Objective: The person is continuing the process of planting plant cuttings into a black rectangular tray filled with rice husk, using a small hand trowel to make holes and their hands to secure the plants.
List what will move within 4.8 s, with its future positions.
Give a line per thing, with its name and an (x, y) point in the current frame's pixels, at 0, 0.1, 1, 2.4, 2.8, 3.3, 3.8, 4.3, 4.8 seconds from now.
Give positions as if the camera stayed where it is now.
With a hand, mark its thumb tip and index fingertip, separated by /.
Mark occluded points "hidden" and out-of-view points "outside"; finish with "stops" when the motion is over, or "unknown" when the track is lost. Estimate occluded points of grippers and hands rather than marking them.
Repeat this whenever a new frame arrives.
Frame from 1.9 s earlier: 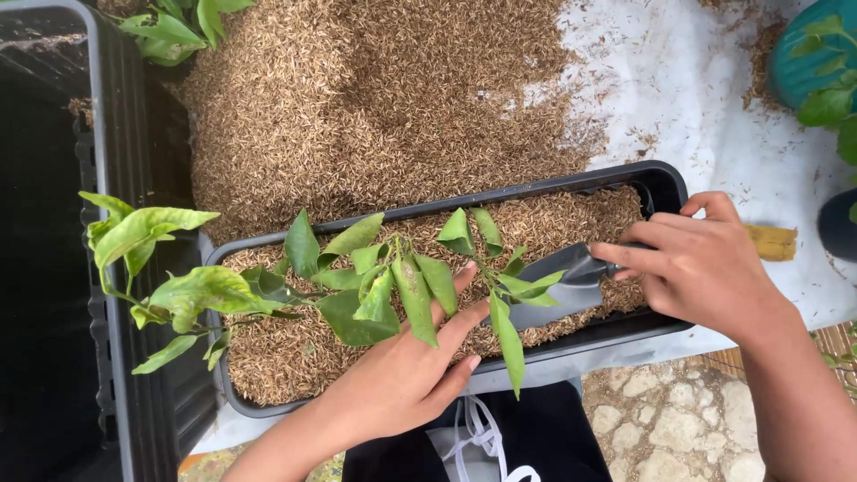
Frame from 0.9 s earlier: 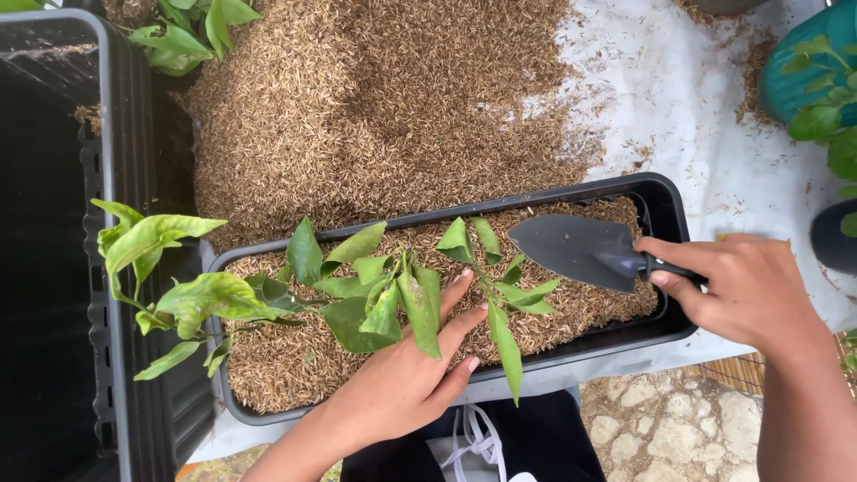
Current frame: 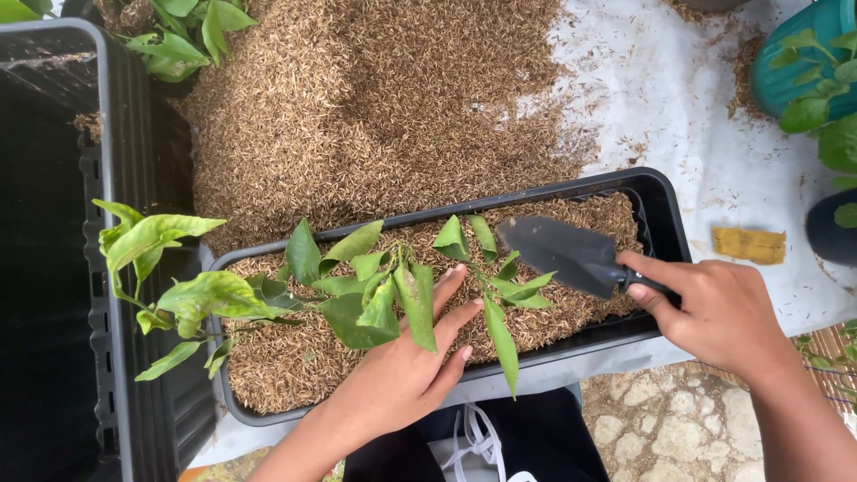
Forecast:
black hand trowel: (589, 262) (590, 256) (604, 302) (460, 131) stops
left hand: (465, 356)/(476, 305) (465, 353)/(476, 306) (470, 351)/(484, 316) (496, 311)/(518, 298) (519, 322)/(533, 286) (525, 320)/(513, 287) (535, 324)/(511, 283) (539, 316)/(511, 279) (519, 312)/(517, 288)
right hand: (638, 290)/(622, 257) (632, 283)/(620, 254) (658, 310)/(631, 283) (548, 276)/(518, 261) (533, 283)/(527, 269) (526, 281)/(516, 267) (531, 272)/(541, 277) (529, 279)/(521, 269) (532, 267)/(553, 272)

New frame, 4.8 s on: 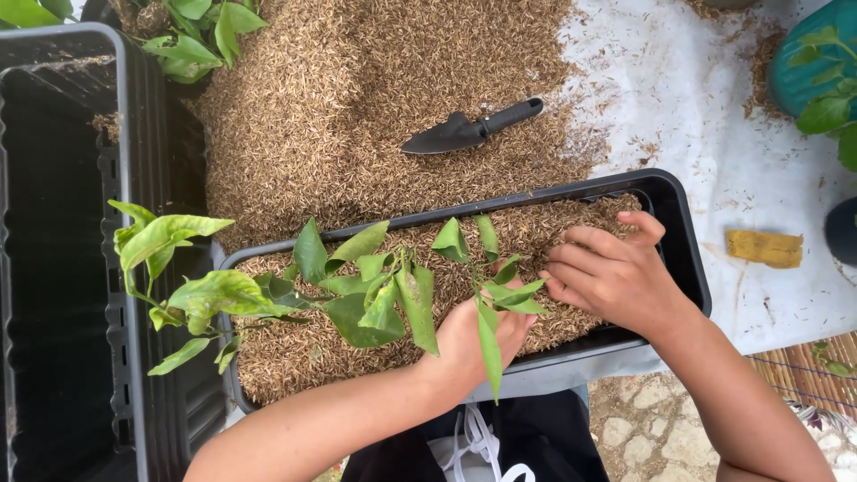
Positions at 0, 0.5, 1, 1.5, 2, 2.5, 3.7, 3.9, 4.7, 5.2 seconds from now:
left hand: (527, 314)/(525, 289) (545, 322)/(515, 305) (546, 318)/(511, 305) (544, 322)/(511, 285) (547, 322)/(515, 294) (552, 327)/(521, 278) (547, 323)/(509, 291) (547, 322)/(511, 292) outside outside/(14, 104)
right hand: (541, 269)/(562, 274) (537, 276)/(546, 275) (548, 265)/(521, 266) (576, 269)/(546, 271) (535, 287)/(525, 269) (533, 278)/(544, 274) (531, 280)/(529, 265) (534, 282)/(536, 267) (531, 289)/(531, 279) (533, 269)/(515, 272)

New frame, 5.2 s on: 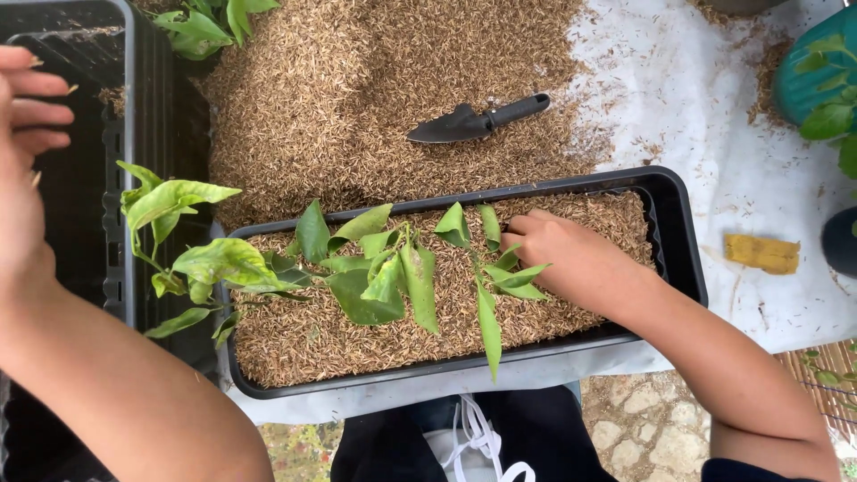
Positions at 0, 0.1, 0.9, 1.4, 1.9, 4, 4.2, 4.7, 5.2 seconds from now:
long-stemmed leafy plant cutting: hidden hidden hidden hidden hidden outside outside (506, 79) (514, 86)
left hand: outside/(32, 63) (30, 48)/(61, 39) (219, 22)/outside outside outside outside outside outside outside
right hand: (537, 260)/(519, 263) (538, 280)/(510, 264) (538, 267)/(521, 268) (538, 264)/(516, 260) (532, 267)/(513, 260) (525, 259)/(513, 251) (533, 207)/(519, 202) (496, 166)/(516, 138) (515, 158)/(513, 139)

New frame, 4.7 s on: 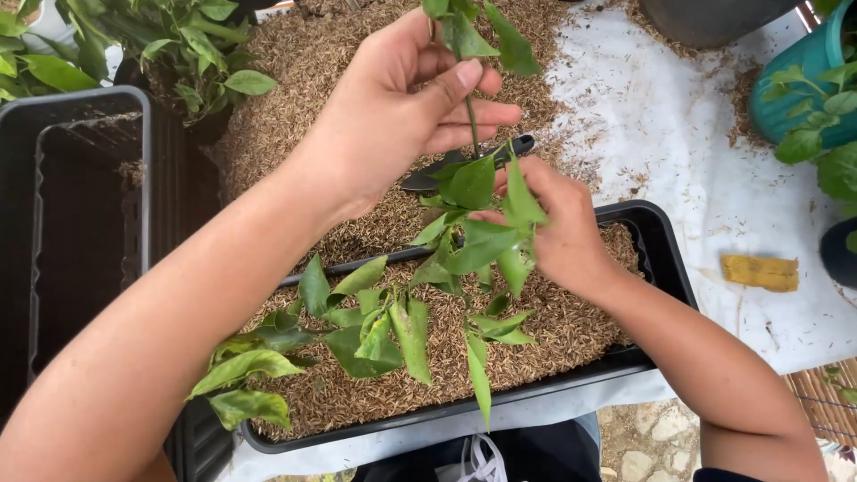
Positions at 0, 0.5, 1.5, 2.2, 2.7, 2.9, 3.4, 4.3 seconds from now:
black hand trowel: (453, 169) (453, 169) (453, 169) (453, 169) (453, 169) (453, 169) (453, 169) (464, 135)
long-stemmed leafy plant cutting: (475, 147) (487, 153) (584, 165) (570, 227) (559, 246) (559, 243) (546, 243) (535, 232)
left hand: (477, 72)/(479, 60) (467, 78)/(476, 73) (211, 364)/(190, 360) (539, 387)/(538, 331) (539, 342)/(531, 285) (536, 340)/(528, 282) (528, 329)/(518, 284) (526, 330)/(522, 280)
right hand: (478, 218)/(493, 193) (495, 210)/(491, 193) (564, 222)/(561, 201) (536, 282)/(533, 262) (538, 274)/(519, 268) (554, 271)/(522, 271) (582, 230)/(560, 222) (511, 136)/(501, 133)

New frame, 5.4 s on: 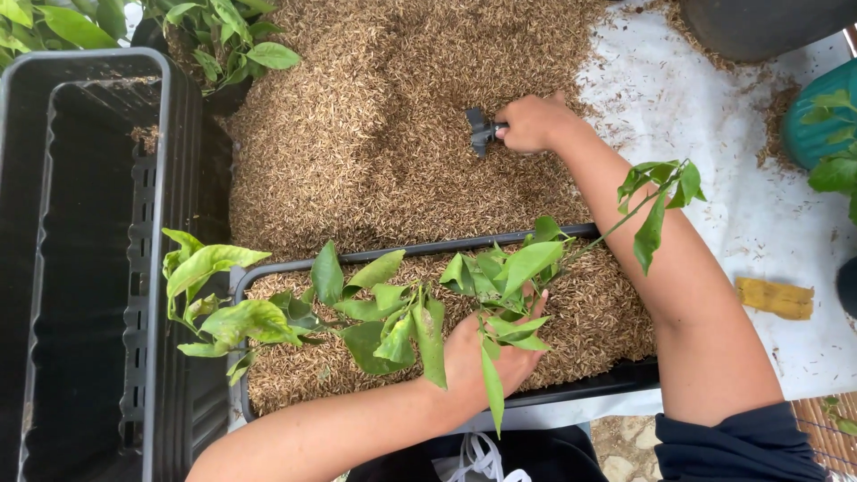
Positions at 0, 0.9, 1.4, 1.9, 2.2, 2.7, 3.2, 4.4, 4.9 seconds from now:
black hand trowel: (482, 131) (502, 125) (502, 125) (505, 124) (512, 123) (614, 119) (637, 242) (682, 281) (661, 293)
left hand: (509, 323)/(536, 305) (553, 344)/(542, 293) (554, 346)/(541, 295) (552, 346)/(542, 294) (552, 344)/(544, 292) (550, 347)/(540, 293) (547, 346)/(538, 296) (549, 349)/(538, 295) (558, 378)/(544, 324)
right hand: (507, 134)/(506, 148) (523, 126)/(521, 132) (524, 126)/(517, 120) (527, 123)/(522, 125) (506, 116)/(534, 129) (617, 112)/(647, 132) (640, 235)/(684, 232) (692, 281)/(756, 311) (689, 295)/(681, 271)

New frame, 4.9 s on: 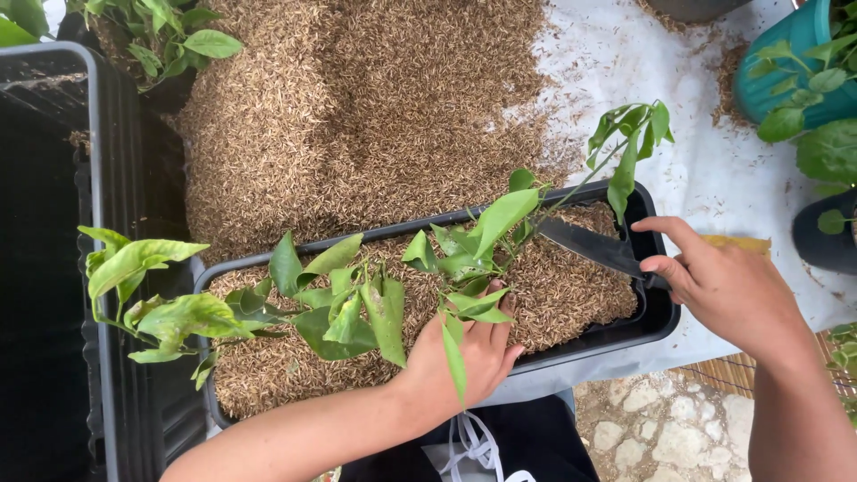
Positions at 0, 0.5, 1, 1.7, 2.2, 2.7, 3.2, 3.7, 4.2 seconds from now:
black hand trowel: (616, 256) (637, 266) (611, 322) (630, 237) (588, 221) (583, 72) (445, 126) (485, 74) (657, 167)
long-stemmed leafy plant cutting: (540, 208) (540, 208) (509, 200) (524, 204) (540, 211) stops
left hand: (524, 349)/(507, 298) (504, 331)/(479, 318) (476, 332)/(469, 344) (524, 321)/(491, 305) (518, 327)/(508, 282) (521, 330)/(509, 261) (517, 341)/(513, 269) (518, 367)/(519, 293) (489, 351)/(510, 324)
right hand: (645, 255)/(639, 233) (688, 294)/(657, 269) (654, 349)/(628, 321) (681, 263)/(653, 245) (590, 238)/(572, 223) (643, 75)/(607, 74) (471, 131)/(442, 124) (547, 76)/(490, 78) (747, 177)/(672, 170)

